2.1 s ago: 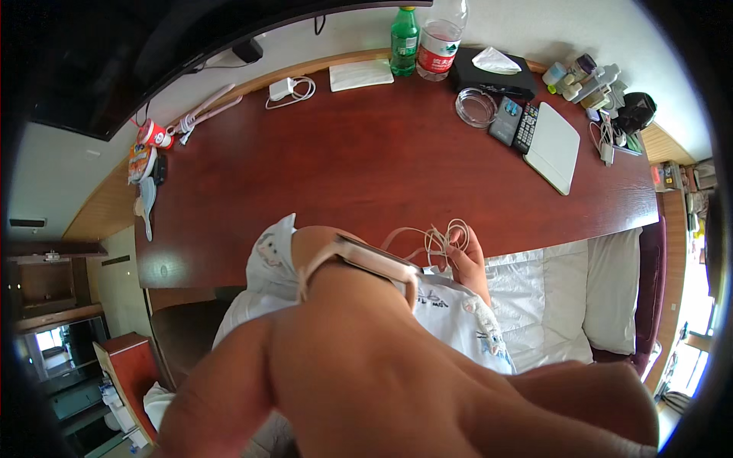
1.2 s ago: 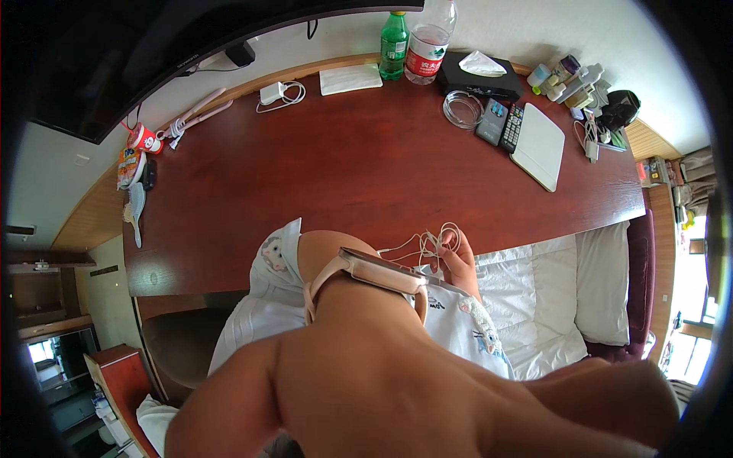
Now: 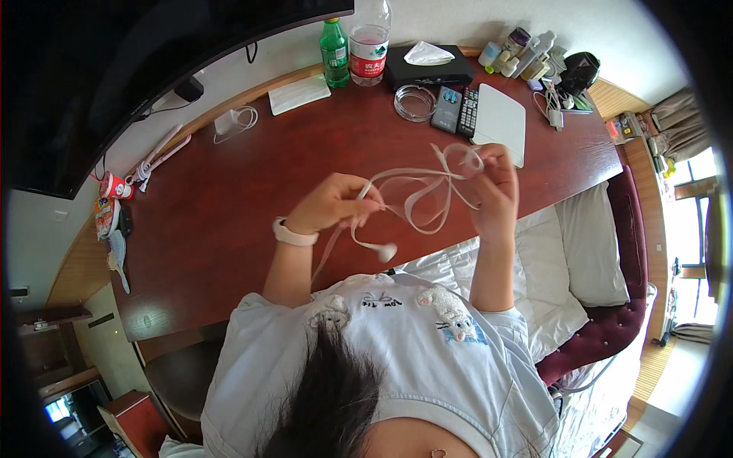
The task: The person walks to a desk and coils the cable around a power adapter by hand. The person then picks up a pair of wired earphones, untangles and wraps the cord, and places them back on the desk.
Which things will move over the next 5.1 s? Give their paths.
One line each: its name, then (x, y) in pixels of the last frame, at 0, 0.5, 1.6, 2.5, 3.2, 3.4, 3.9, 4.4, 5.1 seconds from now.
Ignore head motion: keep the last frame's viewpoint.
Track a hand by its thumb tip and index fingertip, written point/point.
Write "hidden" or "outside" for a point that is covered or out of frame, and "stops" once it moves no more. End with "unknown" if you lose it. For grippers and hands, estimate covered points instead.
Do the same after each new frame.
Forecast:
white wired earphones: (421, 192) (402, 135) (505, 207) (391, 191) (358, 157) (357, 161) (356, 166) (387, 149) (369, 167)
left hand: (376, 215)/(386, 212) (272, 133)/(280, 131) (417, 176)/(414, 117) (365, 99)/(387, 112) (314, 100)/(357, 90) (311, 95)/(359, 84) (321, 100)/(369, 92) (374, 141)/(381, 116) (360, 141)/(333, 139)
right hand: (468, 171)/(480, 160) (557, 174)/(572, 166) (611, 137)/(583, 121) (443, 179)/(445, 127) (358, 186)/(365, 129) (360, 179)/(359, 152) (361, 183)/(367, 185) (392, 158)/(386, 180) (395, 180)/(395, 175)

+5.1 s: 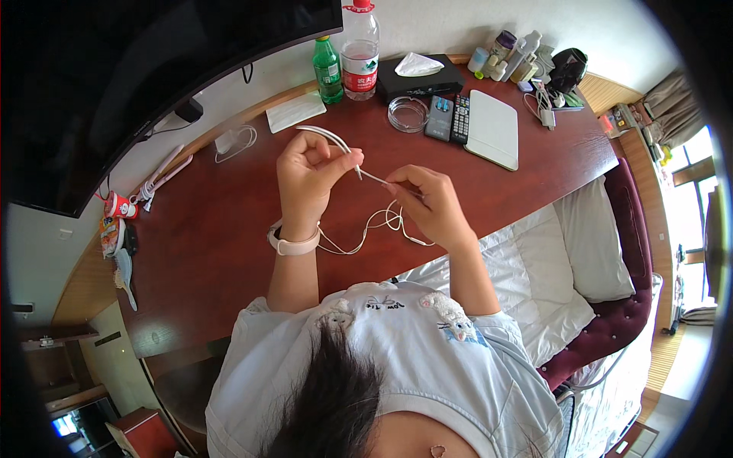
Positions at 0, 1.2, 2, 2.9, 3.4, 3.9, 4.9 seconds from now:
white wired earphones: (366, 179) (395, 208) (395, 209) (386, 220) (381, 221) (367, 190) (366, 183)
left hand: (357, 155)/(331, 154) (394, 211)/(380, 195) (383, 225)/(373, 207) (385, 206)/(392, 202) (383, 216)/(388, 212) (320, 146)/(334, 137) (328, 154)/(343, 143)
right hand: (392, 190)/(392, 186) (403, 203)/(406, 191) (420, 200)/(410, 192) (395, 202)/(388, 197) (390, 205)/(388, 197) (383, 175)/(371, 161) (374, 185)/(360, 191)

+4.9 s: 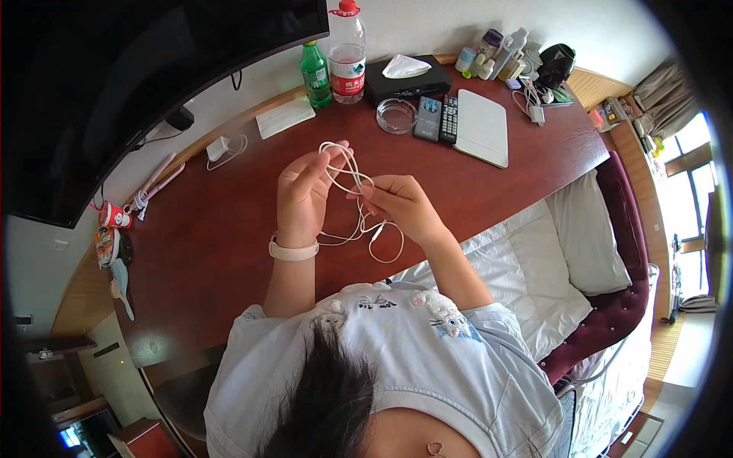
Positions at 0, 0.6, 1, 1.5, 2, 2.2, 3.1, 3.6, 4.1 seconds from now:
white wired earphones: (355, 185) (356, 188) (344, 183) (360, 198) (373, 207) (376, 214) (370, 210) (364, 208) (365, 204)
left hand: (317, 159)/(331, 147) (360, 183)/(372, 173) (329, 164)/(341, 160) (362, 191)/(367, 193) (373, 217)/(375, 220) (376, 220)/(377, 223) (355, 201)/(370, 206) (345, 195)/(363, 194) (349, 203)/(364, 202)
right hand: (363, 187)/(350, 194) (368, 180)/(370, 203) (364, 190)/(357, 201) (379, 195)/(377, 186) (385, 207)/(360, 178) (385, 205)/(361, 190) (381, 187)/(365, 180) (380, 191)/(371, 183) (389, 187)/(379, 180)

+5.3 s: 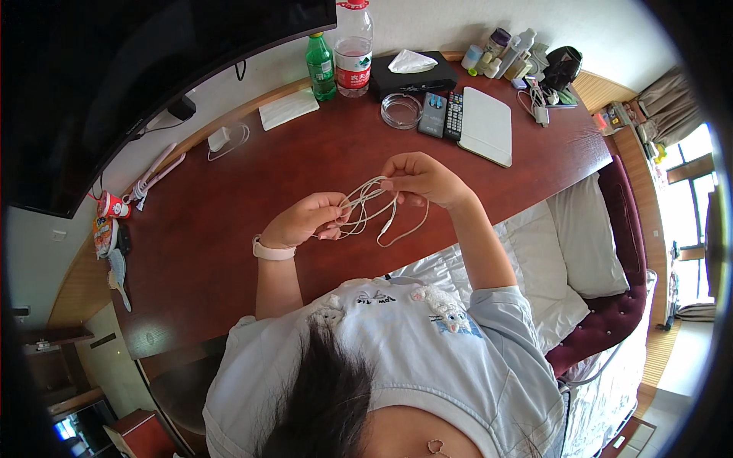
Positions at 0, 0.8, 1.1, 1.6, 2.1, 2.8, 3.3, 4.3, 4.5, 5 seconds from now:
white wired earphones: (366, 204) (356, 204) (346, 184) (362, 215) (360, 201) (362, 209) (359, 204) (359, 198) (354, 204) (339, 205)
left hand: (344, 211)/(341, 220) (343, 194)/(352, 200) (341, 182)/(351, 187) (349, 202)/(357, 210) (336, 198)/(343, 208) (338, 216)/(337, 224) (332, 213)/(345, 217) (359, 177)/(362, 188) (350, 161)/(360, 170) (280, 152)/(299, 167)
right hand: (385, 186)/(386, 186) (384, 186)/(378, 158) (358, 207)/(365, 191) (366, 204)/(363, 192) (373, 186)/(375, 181) (371, 193)/(360, 184) (375, 193)/(361, 185) (370, 172)/(369, 167) (358, 177)/(365, 169) (339, 217)/(351, 194)

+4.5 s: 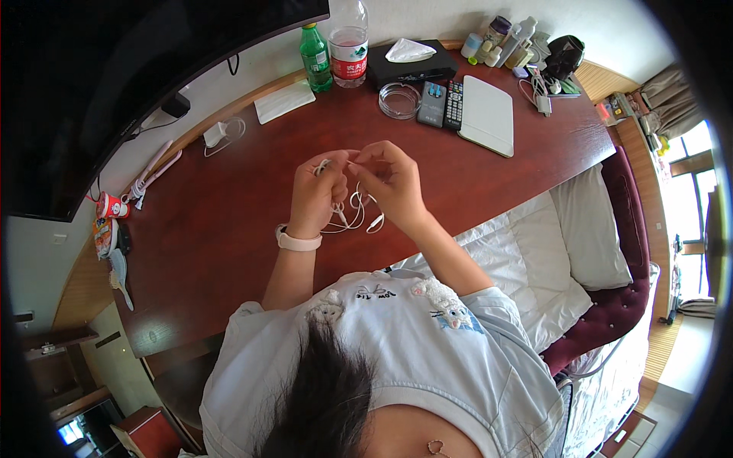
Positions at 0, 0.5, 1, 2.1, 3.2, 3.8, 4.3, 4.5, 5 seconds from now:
white wired earphones: (348, 199) (333, 201) (313, 206) (341, 194) (320, 189) (345, 202) (354, 204) stops
left hand: (343, 155)/(354, 164) (271, 148)/(291, 164) (297, 160)/(295, 161) (327, 151)/(355, 153) (309, 165)/(306, 146) (337, 178)/(350, 170) (353, 180)/(366, 178) (366, 194)/(381, 191) (372, 207)/(379, 200)
right hand: (352, 171)/(359, 163) (334, 213)/(345, 188) (359, 211)/(356, 208) (366, 183)/(360, 175) (368, 215)/(349, 199) (375, 221)/(371, 215) (359, 206)/(357, 188) (366, 199)/(361, 174) (367, 190)/(369, 179)

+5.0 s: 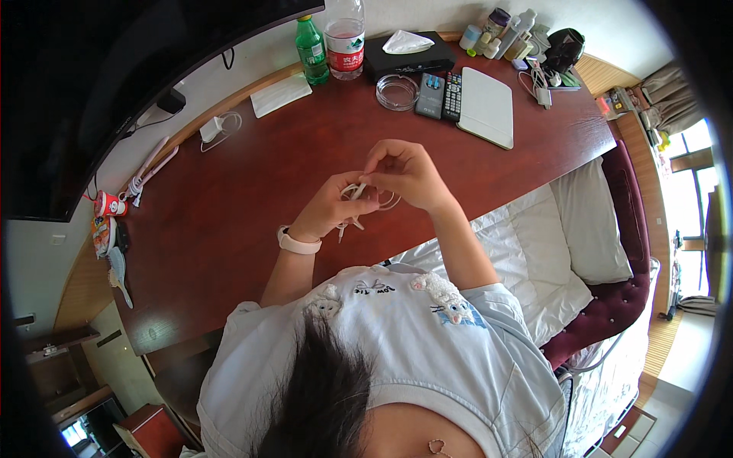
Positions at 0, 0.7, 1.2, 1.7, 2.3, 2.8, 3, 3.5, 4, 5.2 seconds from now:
white wired earphones: (356, 196) (331, 190) (327, 187) (305, 192) (358, 204) (323, 184) (320, 185) (318, 181) (336, 206) (443, 157)
left hand: (370, 199)/(378, 192) (325, 163)/(349, 156) (310, 161)/(327, 153) (280, 154)/(289, 160) (379, 213)/(375, 212) (336, 165)/(326, 171) (333, 167)/(333, 169) (301, 151)/(311, 158) (332, 158)/(341, 176) (428, 148)/(422, 146)
right hand: (366, 182)/(368, 170) (364, 173)/(364, 169) (344, 194)/(346, 187) (354, 222)/(349, 219) (368, 197)/(363, 169) (357, 199)/(353, 199) (352, 207)/(353, 207) (364, 203)/(359, 189) (350, 221)/(343, 209) (442, 165)/(440, 175)

